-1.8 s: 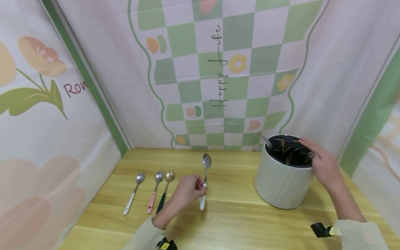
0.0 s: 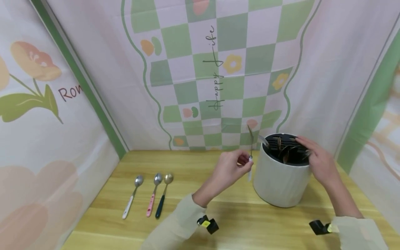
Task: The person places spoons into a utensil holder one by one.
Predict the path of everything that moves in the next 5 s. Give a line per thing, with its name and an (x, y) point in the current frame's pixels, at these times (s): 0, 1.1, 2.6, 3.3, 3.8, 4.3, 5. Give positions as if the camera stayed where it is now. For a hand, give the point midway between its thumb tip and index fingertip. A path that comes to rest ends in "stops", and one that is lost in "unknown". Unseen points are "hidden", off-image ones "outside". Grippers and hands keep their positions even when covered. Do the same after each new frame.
steel spoon with white handle: (251, 154) (272, 133) hidden hidden hidden hidden hidden
left hand: (260, 161) (281, 140) (272, 143) (235, 160) (221, 168) (207, 176) (185, 186)

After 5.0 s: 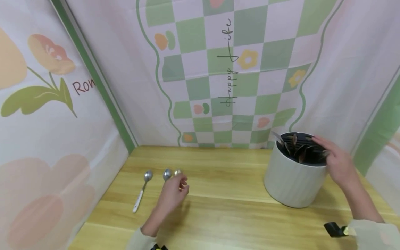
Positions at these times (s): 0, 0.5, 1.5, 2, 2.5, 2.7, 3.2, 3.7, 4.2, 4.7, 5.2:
gold spoon with dark green handle: (173, 190) (173, 190) (173, 190) (177, 188) (183, 184) (186, 183) (196, 179) (208, 176) (221, 173) (235, 168) (249, 160)
left hand: (196, 183) (183, 191) (181, 197) (184, 195) (191, 192) (194, 190) (205, 186) (219, 180) (232, 175) (246, 171) (261, 163)

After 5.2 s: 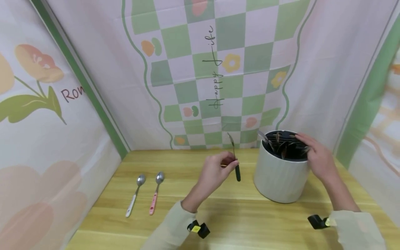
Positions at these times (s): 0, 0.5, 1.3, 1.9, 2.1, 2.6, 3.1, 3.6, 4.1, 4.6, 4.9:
gold spoon with dark green handle: (235, 158) (248, 140) (272, 131) (279, 142) (281, 145) hidden hidden hidden hidden hidden hidden
left hand: (246, 161) (260, 144) (284, 135) (284, 140) (279, 139) (252, 152) (229, 165) (213, 173) (197, 182) (182, 185) (171, 186)

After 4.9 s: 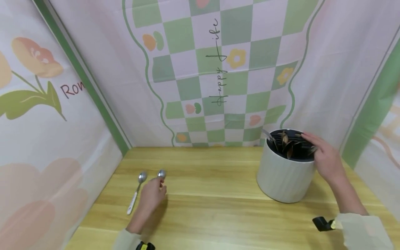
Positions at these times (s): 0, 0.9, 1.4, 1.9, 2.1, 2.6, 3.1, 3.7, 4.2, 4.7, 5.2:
steel spoon with pink handle: (157, 190) (159, 191) (165, 189) (172, 184) (175, 182) (185, 180) (199, 177) (222, 169) (238, 158) (256, 146) (271, 135)
left hand: (173, 185) (168, 197) (174, 192) (182, 188) (184, 187) (193, 183) (208, 179) (231, 172) (247, 162) (267, 149) (283, 135)

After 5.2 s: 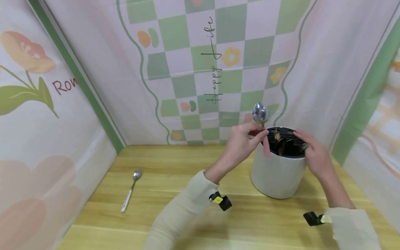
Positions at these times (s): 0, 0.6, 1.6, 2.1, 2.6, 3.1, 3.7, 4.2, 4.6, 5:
steel spoon with pink handle: (264, 132) (272, 135) hidden hidden hidden hidden hidden hidden hidden hidden
left hand: (276, 133) (284, 133) (263, 140) (246, 149) (224, 158) (197, 168) (164, 177) (146, 185) (139, 193) (138, 195)

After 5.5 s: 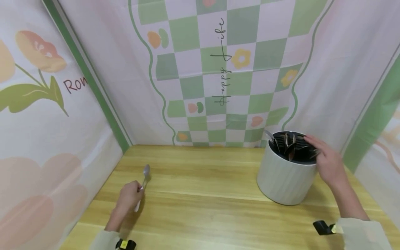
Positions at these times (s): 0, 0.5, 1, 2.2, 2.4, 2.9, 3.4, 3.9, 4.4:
steel spoon with white handle: (143, 188) (155, 183) (169, 179) (214, 171) (224, 167) (246, 156) (270, 141) (285, 130) hidden
left hand: (150, 191) (163, 186) (178, 182) (224, 175) (232, 171) (255, 160) (278, 146) (295, 133) unknown

